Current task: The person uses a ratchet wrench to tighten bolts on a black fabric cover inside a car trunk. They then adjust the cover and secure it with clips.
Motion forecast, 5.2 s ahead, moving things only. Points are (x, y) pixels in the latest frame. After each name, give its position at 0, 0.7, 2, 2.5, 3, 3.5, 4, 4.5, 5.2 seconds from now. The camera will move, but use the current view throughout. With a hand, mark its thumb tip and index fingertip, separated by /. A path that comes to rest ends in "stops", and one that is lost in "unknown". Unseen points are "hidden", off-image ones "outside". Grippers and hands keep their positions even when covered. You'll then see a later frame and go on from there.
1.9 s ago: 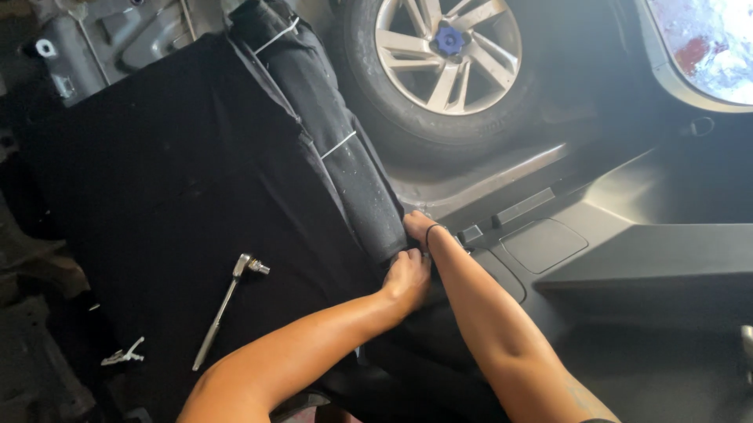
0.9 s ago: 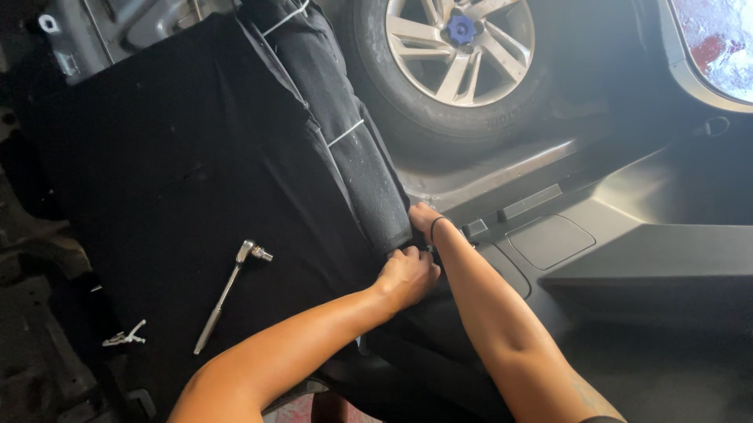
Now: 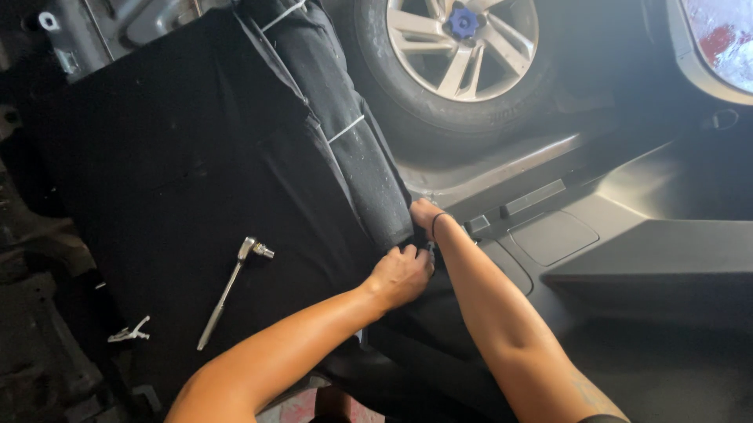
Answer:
black fabric-covered seat back: (226, 197) (228, 189) (228, 197) (226, 192) (229, 191) (230, 192) (237, 187) (245, 194) (251, 196)
left hand: (425, 269)/(421, 266) (424, 271)/(420, 269) (435, 279)/(425, 264) (429, 265)/(429, 252) (432, 274)/(428, 263) (428, 275)/(422, 261) (395, 262)/(396, 231) (395, 254)/(391, 231) (402, 260)/(395, 261)
right hand: (405, 205)/(405, 217) (407, 224)/(412, 217) (407, 200)/(405, 212) (405, 205)/(398, 214) (407, 205)/(402, 215) (409, 204)/(408, 214) (436, 216)/(440, 214) (418, 263)/(436, 267) (428, 266)/(438, 270)

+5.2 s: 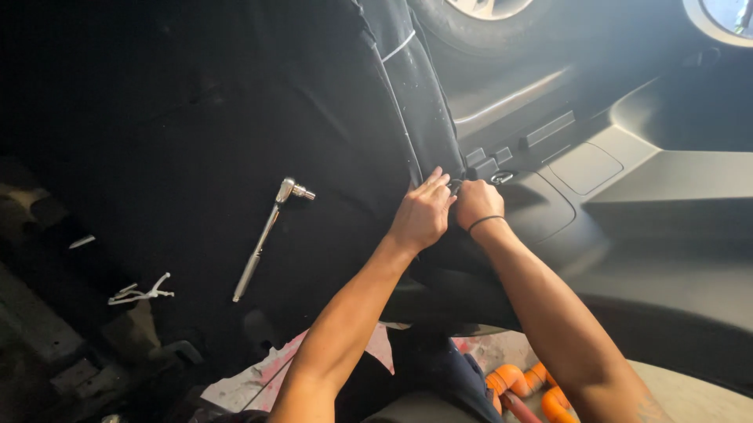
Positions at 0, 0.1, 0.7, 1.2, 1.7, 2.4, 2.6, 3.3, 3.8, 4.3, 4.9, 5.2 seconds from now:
black fabric-covered seat back: (268, 127) (267, 127) (257, 127) (247, 131) (241, 132) (226, 125) (228, 122) (229, 129) (231, 134) (237, 137) stops

